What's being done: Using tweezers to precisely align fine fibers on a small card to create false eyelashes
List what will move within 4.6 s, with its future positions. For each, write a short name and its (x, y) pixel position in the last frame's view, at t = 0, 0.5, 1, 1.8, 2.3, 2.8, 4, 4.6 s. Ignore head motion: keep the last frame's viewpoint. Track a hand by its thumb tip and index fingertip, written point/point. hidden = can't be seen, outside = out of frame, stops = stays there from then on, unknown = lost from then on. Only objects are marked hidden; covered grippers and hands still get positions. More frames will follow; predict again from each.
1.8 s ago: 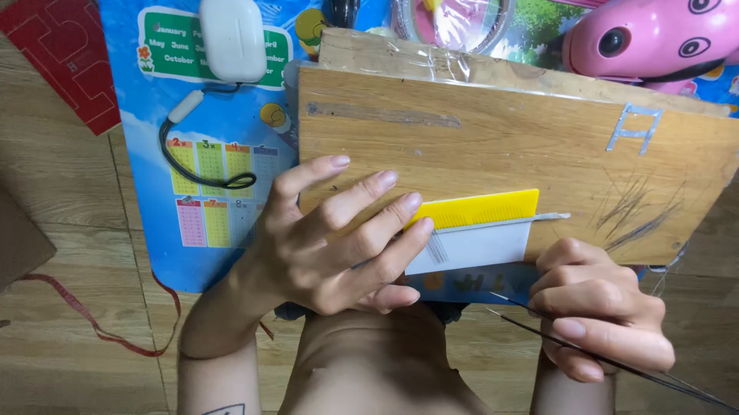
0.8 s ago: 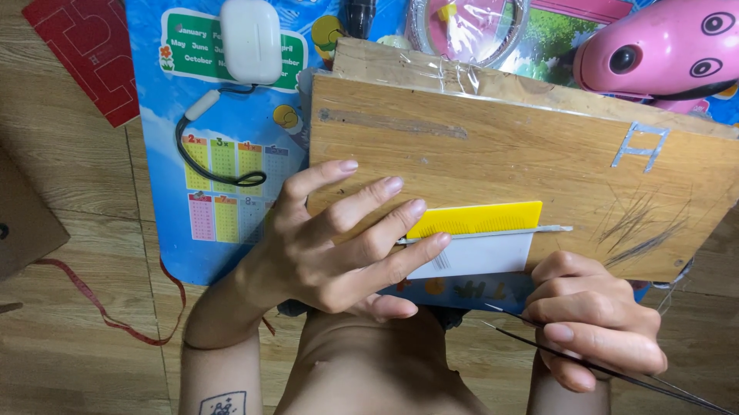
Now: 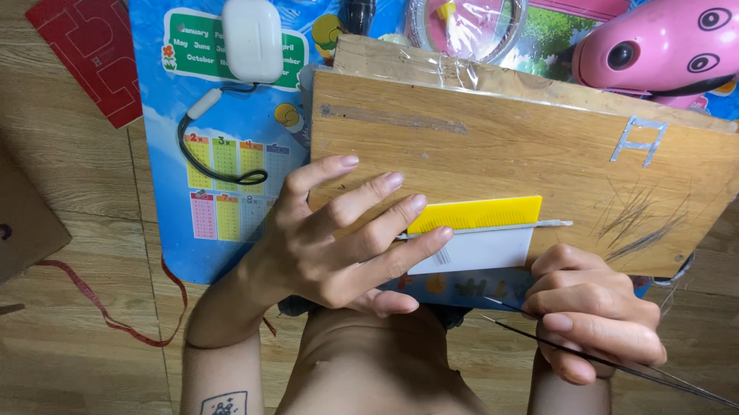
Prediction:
black tweezers: (600, 360) (569, 353) (522, 341) (516, 341) (524, 345) (523, 344) (541, 355) (551, 355)
left hand: (415, 317)/(444, 232) (413, 311)/(432, 222) (412, 313)/(434, 218) (406, 314)/(426, 223) (405, 313)/(424, 225) (405, 311)/(428, 225) (409, 307)/(442, 228) (400, 313)/(446, 236)
right hand: (581, 375)/(563, 323) (531, 360)/(521, 313) (472, 323)/(482, 289) (457, 313)/(467, 283) (481, 332)/(482, 295) (487, 329)/(485, 297) (510, 342)/(491, 306) (514, 343)/(493, 305)

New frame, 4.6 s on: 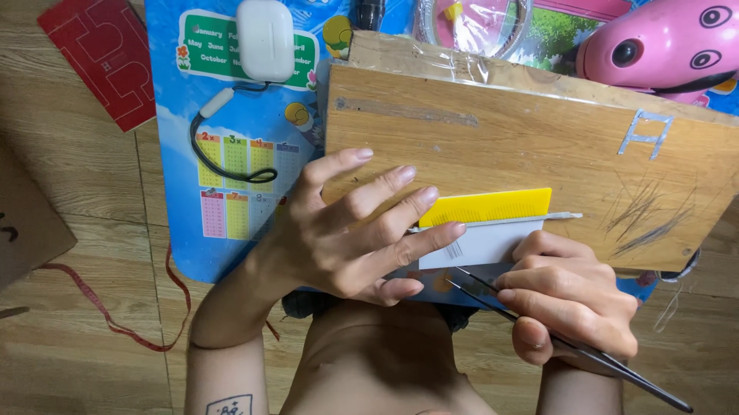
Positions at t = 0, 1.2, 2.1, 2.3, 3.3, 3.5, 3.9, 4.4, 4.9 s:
black tweezers: (566, 341) (562, 323) (553, 330) (576, 361) outside outside outside outside outside
left hand: (416, 300)/(460, 225) (415, 308)/(439, 221) (435, 288)/(426, 221) (437, 286)/(425, 227) (446, 282)/(438, 229) stops
right hand: (529, 331)/(505, 295) (511, 296)/(505, 269) (496, 330)/(489, 287) (505, 366)/(524, 317) outside (717, 266)/outside (719, 272)/outside (714, 273)/outside (716, 299)/outside

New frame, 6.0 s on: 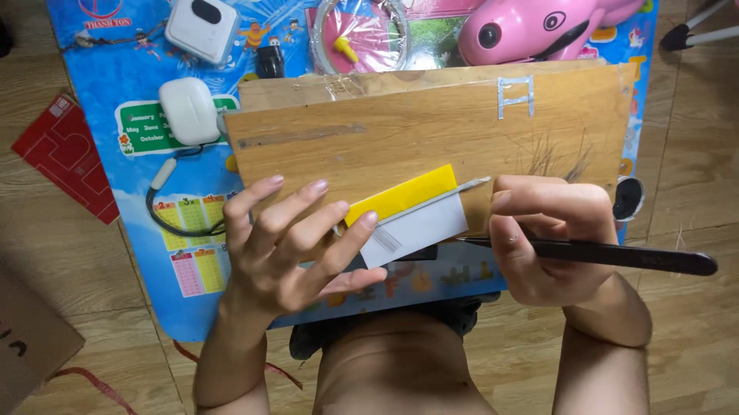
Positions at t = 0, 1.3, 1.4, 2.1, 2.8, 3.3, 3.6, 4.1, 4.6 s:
black tweezers: (587, 252) (560, 254) (564, 252) (654, 251) (613, 280) (630, 292) (604, 288) (578, 278) (568, 280)
right hand: (499, 222)/(497, 210) (477, 228)/(481, 222) (481, 223)/(487, 226) (573, 212)/(595, 194) (531, 230)/(543, 228) (545, 244)/(563, 243) (520, 244)/(537, 237) (487, 233)/(498, 230) (483, 236)/(493, 234)

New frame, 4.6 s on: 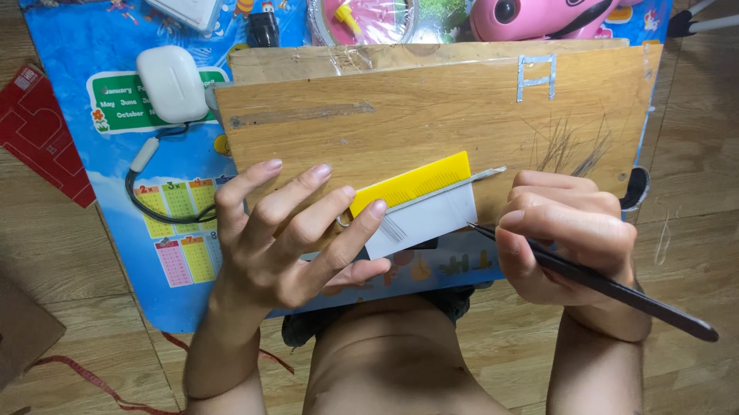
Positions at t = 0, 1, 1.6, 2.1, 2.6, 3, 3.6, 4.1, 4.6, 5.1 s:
black tweezers: (591, 279) (578, 282) (572, 285) (571, 285) (580, 292) (679, 159) (674, 90) (675, 102) (674, 91) (678, 78)
right hand: (502, 230)/(510, 228) (487, 230)/(497, 230) (488, 227)/(493, 229) (489, 227)/(492, 229) (497, 235)/(503, 240) (624, 105)/(644, 88) (599, 57)/(626, 23) (602, 64)/(629, 33) (604, 55)/(635, 24) (620, 41)/(654, 5)

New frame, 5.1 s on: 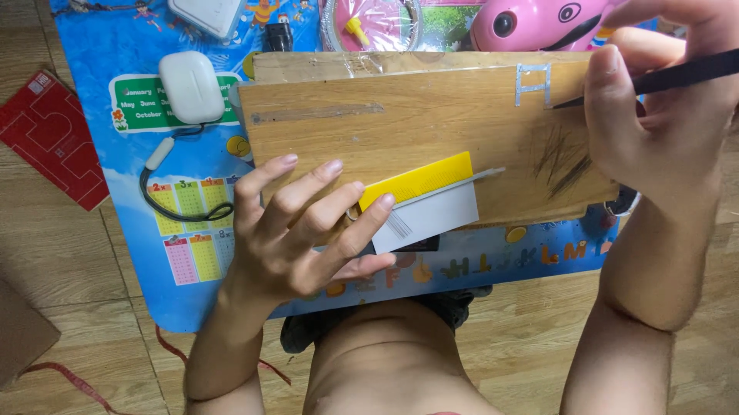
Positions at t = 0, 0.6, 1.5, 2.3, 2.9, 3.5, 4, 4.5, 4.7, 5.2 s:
black tweezers: (661, 80) (655, 62) (657, 81) (671, 86) (668, 70) (668, 60) (677, 129) (681, 137) (678, 105) (664, 84)
right hand: (608, 46)/(637, 15) (599, 30)/outside (598, 47)/(622, 20) (602, 52)/(626, 23) (599, 38)/(628, 11) (602, 26)/outside (623, 86)/(642, 65) (634, 99)/(627, 121) (613, 57)/(653, 33) (587, 48)/(624, 25)

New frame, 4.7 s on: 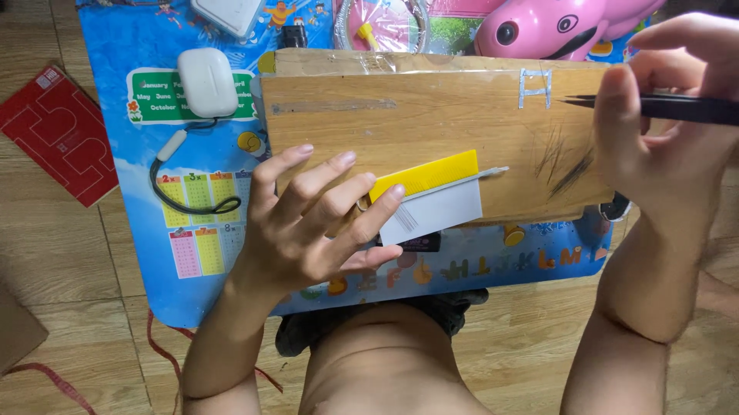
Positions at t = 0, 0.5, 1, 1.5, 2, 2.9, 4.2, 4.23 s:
black tweezers: (670, 107) (657, 88) (657, 90) (658, 107) (655, 112) (667, 101) (660, 154) (654, 157)
right hand: (611, 63)/(646, 42) (586, 54)/(620, 35) (591, 56)/(623, 33) (596, 72)/(628, 46) (594, 81)/(624, 54) (602, 66)/(634, 43) (621, 113)/(642, 102) (620, 119)/(642, 106)

